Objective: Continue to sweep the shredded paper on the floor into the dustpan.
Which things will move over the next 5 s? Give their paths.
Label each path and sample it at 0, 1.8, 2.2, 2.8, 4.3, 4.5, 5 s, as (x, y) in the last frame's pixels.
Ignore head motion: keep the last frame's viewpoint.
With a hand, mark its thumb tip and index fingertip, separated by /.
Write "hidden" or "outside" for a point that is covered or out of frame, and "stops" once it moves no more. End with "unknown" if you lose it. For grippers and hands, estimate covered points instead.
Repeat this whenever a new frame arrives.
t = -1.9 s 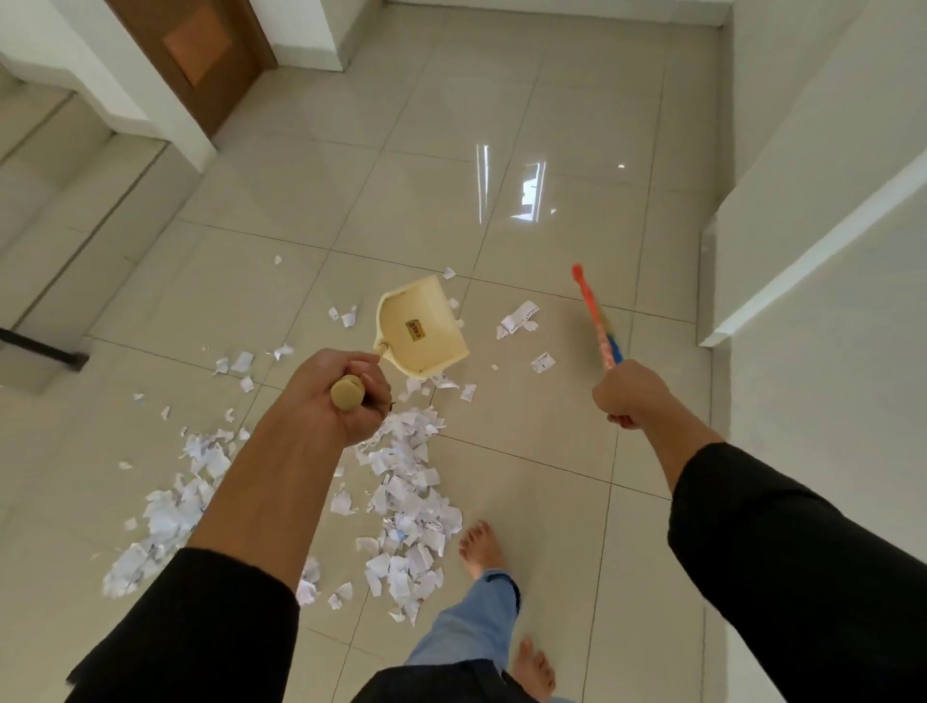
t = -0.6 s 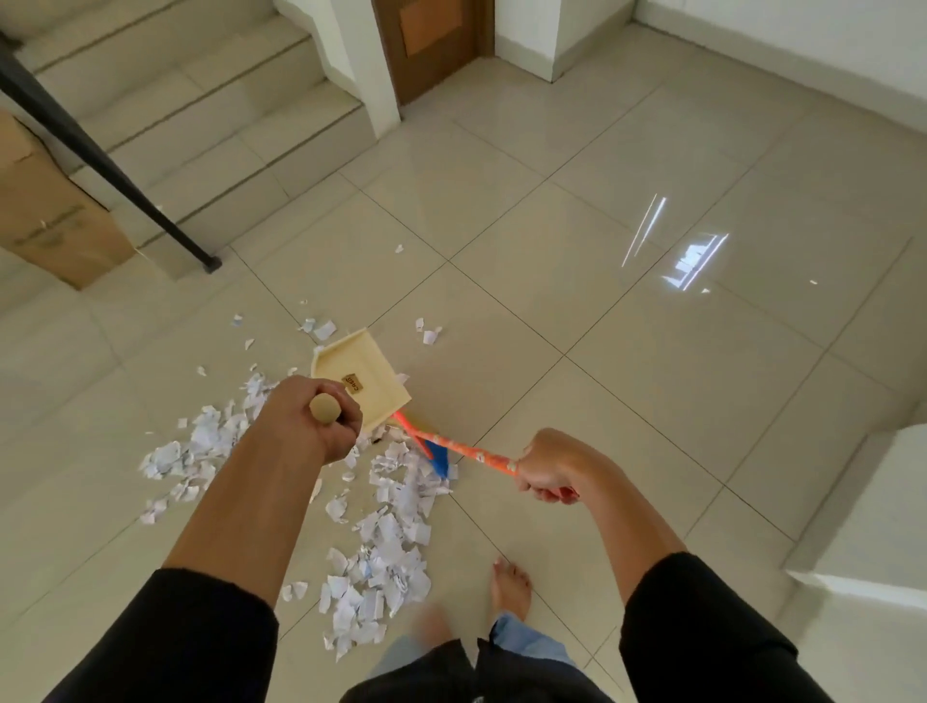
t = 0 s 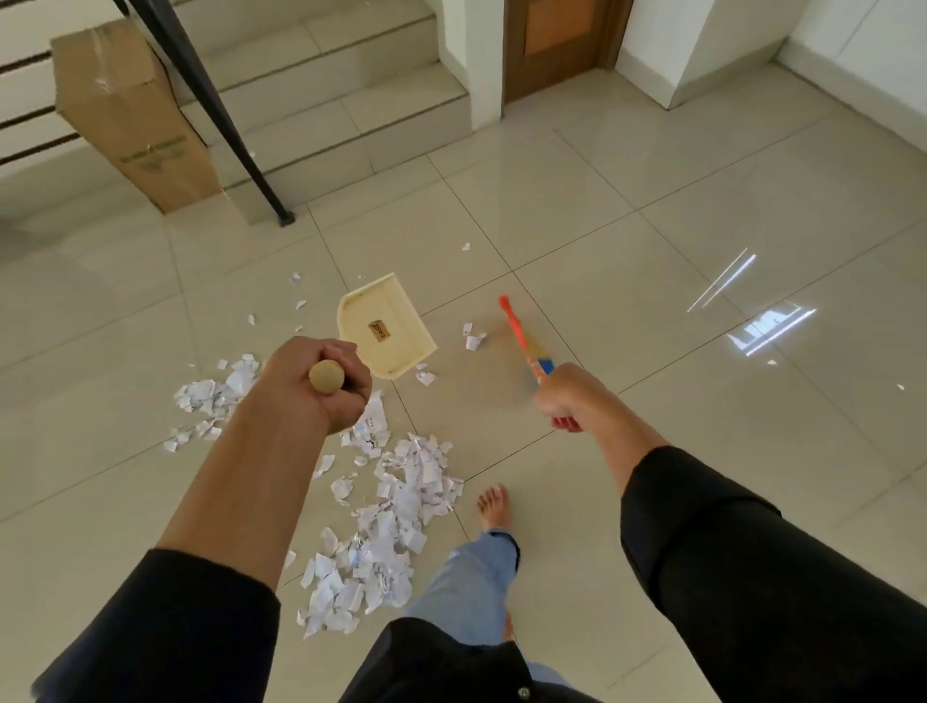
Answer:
cream long-handled dustpan: (382, 329) (237, 150) (144, 183) (101, 204) outside outside (2, 301)
orange broom with multicolored bristles: (527, 348) (333, 146) (275, 207) (232, 165) (42, 185) (36, 204) (71, 265)
bunch of white shredded paper: (385, 529) (385, 529) (385, 529) (385, 529) (385, 529) (385, 529) (122, 264)
left hand: (358, 351)/(347, 344) (241, 186)/(225, 175) (116, 210)/(92, 200) (100, 225)/(100, 236) outside outside outside
right hand: (554, 400)/(555, 394) (400, 151)/(405, 158) (333, 168)/(333, 168) (278, 172)/(281, 176) (115, 155)/(123, 163) (96, 194)/(102, 202) (117, 177)/(125, 179)

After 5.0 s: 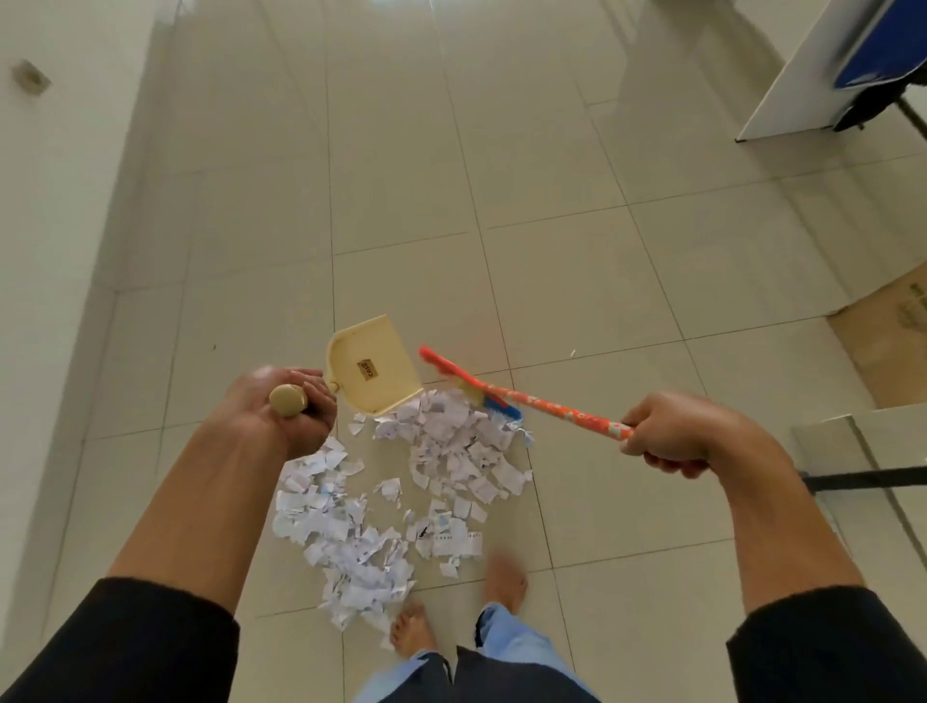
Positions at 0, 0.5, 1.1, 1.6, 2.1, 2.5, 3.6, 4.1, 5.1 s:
cream long-handled dustpan: (369, 368) (259, 466) (53, 700) outside outside (110, 702) hidden hidden hidden
orange broom with multicolored bristles: (485, 387) (557, 377) (297, 592) (111, 565) (136, 604) (172, 698) outside outside outside
bunch of white shredded paper: (435, 471) (357, 539) outside (172, 673) outside outside outside outside outside
left hand: (323, 377)/(312, 371) (222, 498)/(210, 496) outside unknown
right hand: (634, 449)/(634, 457) (579, 452)/(579, 439) outside (195, 644)/(193, 632) outside outside outside outside outside

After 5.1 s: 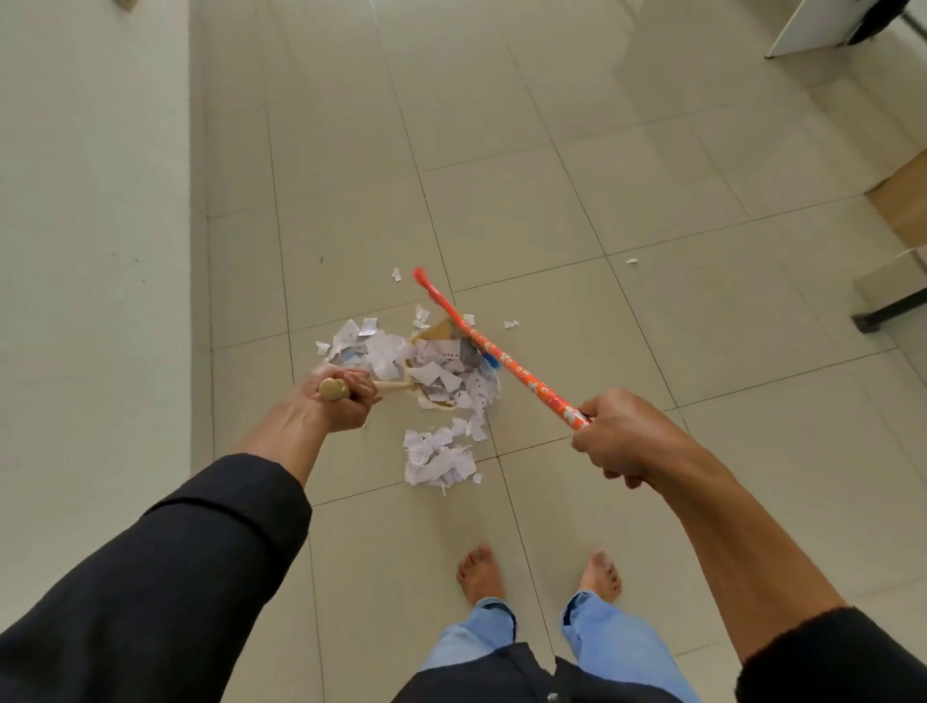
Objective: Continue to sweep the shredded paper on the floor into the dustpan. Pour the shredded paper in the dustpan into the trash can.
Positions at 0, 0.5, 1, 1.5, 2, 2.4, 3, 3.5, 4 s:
cream long-handled dustpan: hidden (473, 262) (507, 67) outside outside outside outside outside outside
orange broom with multicolored bristles: (466, 329) (553, 193) (606, 99) outside outside outside outside outside outside
bunch of white shredded paper: (452, 377) (491, 259) (513, 74) outside outside outside outside outside outside
right hand: (587, 434)/(576, 435) (624, 303)/(617, 304) (666, 156)/(661, 163) outside outside outside outside outside outside

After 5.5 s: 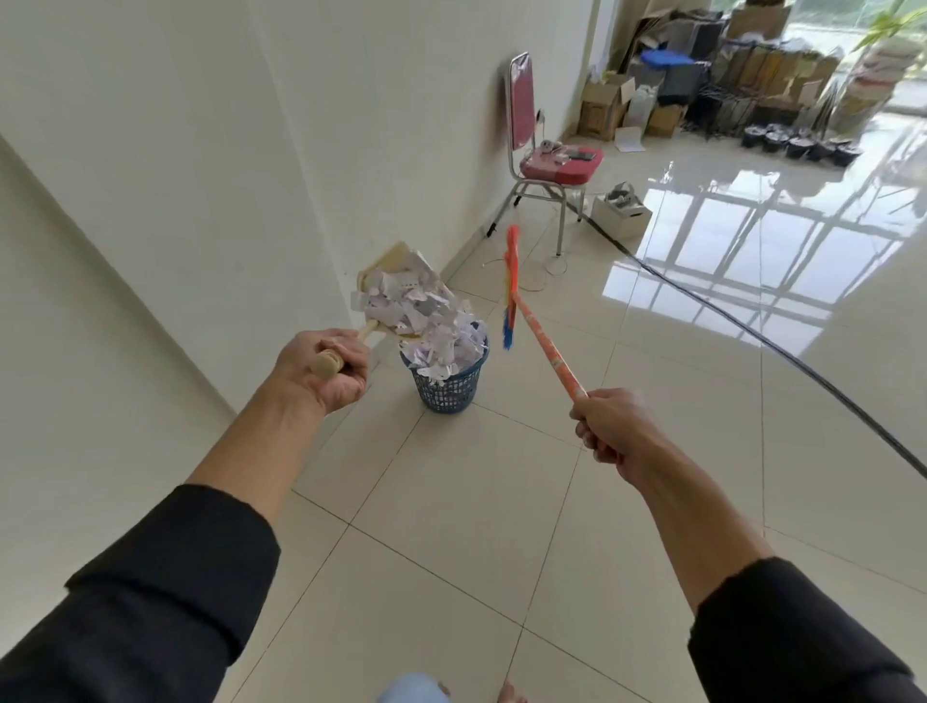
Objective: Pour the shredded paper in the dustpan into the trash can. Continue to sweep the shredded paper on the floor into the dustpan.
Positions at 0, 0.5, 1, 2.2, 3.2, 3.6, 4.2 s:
cream long-handled dustpan: (398, 297) (446, 285) (488, 290) (520, 251) (521, 291) (527, 282) (544, 259)
orange broom with multicolored bristles: (517, 297) (508, 243) (548, 252) (583, 271) (583, 281) (610, 265) (654, 247)
bunch of white shredded paper: (410, 300) (455, 303) (495, 299) (517, 318) stops
left hand: (356, 343)/(359, 334) (429, 368)/(425, 360) (491, 385)/(495, 383) (522, 328)/(513, 329) (532, 369)/(520, 370) (533, 349)/(523, 347) (539, 316)/(545, 312)
right hand: (581, 416)/(570, 416) (553, 344)/(545, 343) (612, 352)/(600, 349) (625, 339)/(618, 339) (624, 342)/(617, 341) (659, 316)/(653, 312) (716, 298)/(713, 292)

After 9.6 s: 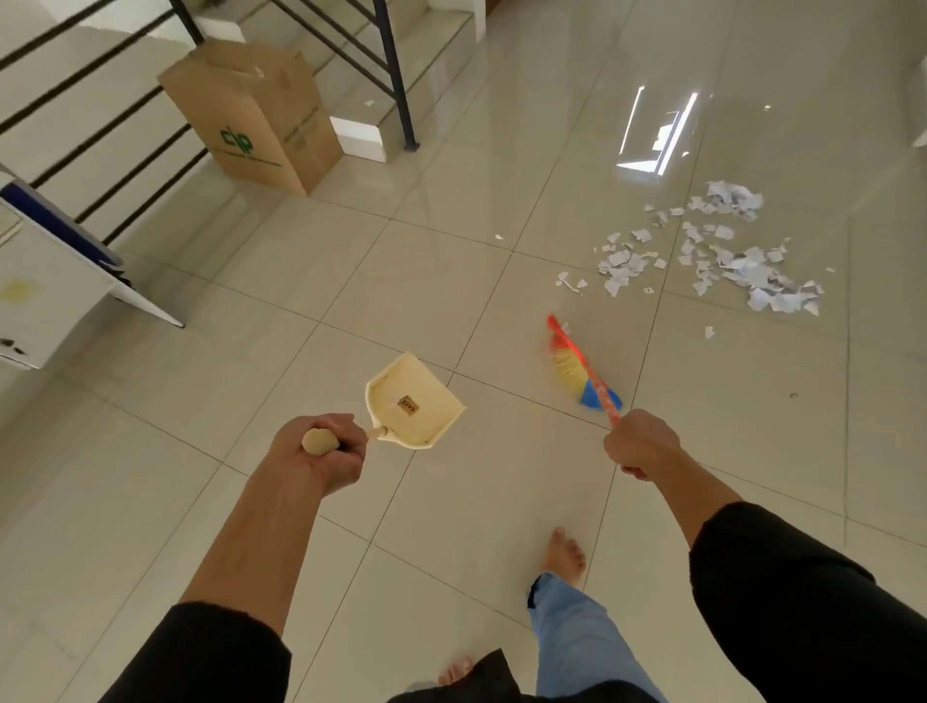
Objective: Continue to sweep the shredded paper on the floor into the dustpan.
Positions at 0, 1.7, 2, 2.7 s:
cream long-handled dustpan: (410, 404) (586, 85) hidden hidden
orange broom with multicolored bristles: (592, 375) (717, 98) (705, 67) (746, 36)
scattered white paper scraps: (724, 258) (766, 64) (741, 234) (741, 234)
left hand: (347, 428)/(358, 420) (547, 57)/(546, 63) unknown
right hand: (623, 441)/(624, 439) (757, 138)/(757, 136) (784, 101)/(779, 110) (777, 68)/(765, 65)

